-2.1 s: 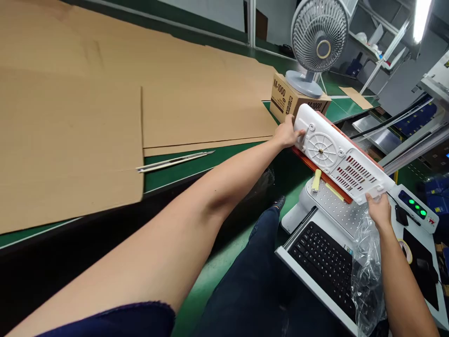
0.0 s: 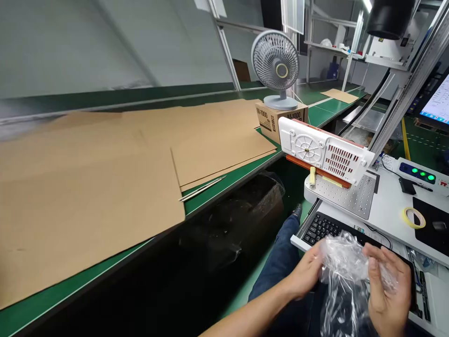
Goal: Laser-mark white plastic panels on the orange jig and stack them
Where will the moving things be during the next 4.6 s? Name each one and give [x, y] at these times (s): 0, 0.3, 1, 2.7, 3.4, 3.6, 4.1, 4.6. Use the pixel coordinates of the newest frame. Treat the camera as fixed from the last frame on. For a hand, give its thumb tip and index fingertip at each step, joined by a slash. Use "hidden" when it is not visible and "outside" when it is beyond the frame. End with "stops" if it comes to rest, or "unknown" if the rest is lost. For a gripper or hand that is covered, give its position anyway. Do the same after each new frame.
clear plastic bag: [347, 281] [349, 284] [358, 266] [356, 272] [370, 268] [365, 266] [360, 269] [339, 271]
left hand: [330, 250]/[341, 253] [346, 264]/[352, 259] [344, 292]/[346, 236] unknown
right hand: [367, 263]/[376, 248] [358, 271]/[361, 248] unknown

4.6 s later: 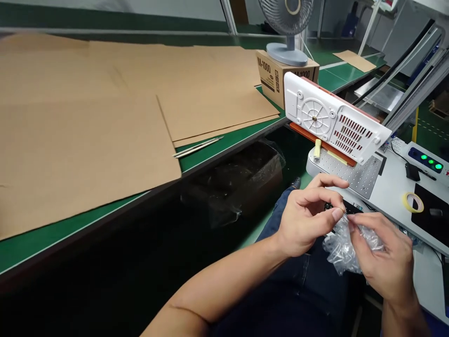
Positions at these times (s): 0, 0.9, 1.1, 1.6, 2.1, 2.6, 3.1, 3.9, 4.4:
clear plastic bag: [347, 245] [348, 295] [350, 296] [349, 293] [350, 294] [349, 286] [348, 261] [349, 248] [349, 243]
left hand: [350, 216]/[343, 213] [363, 227]/[361, 225] [360, 228]/[364, 224] [359, 232]/[364, 224] [358, 234]/[364, 226] [356, 227]/[361, 219] [353, 222]/[352, 218] [347, 219]/[348, 220] [345, 220]/[353, 219]
right hand: [352, 226]/[350, 217] [360, 225]/[357, 219] [359, 224]/[356, 219] [359, 221]/[359, 221] [361, 226]/[360, 230] [359, 221]/[356, 224] [358, 226]/[359, 220] [352, 222]/[348, 220] [356, 218]/[349, 217]

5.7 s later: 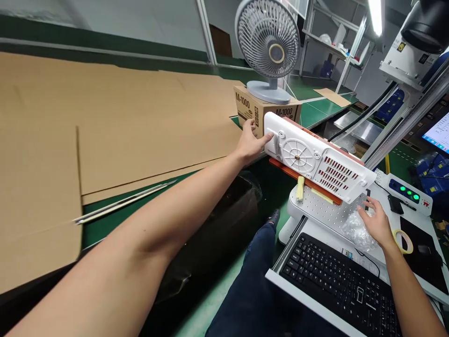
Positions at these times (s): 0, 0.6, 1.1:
clear plastic bag: [358, 227] [342, 208] [343, 208]
left hand: [275, 137]/[257, 120] [283, 145]/[271, 133] [285, 144]/[272, 130]
right hand: [359, 208]/[366, 198] [344, 187]/[350, 189] [344, 187]/[349, 187]

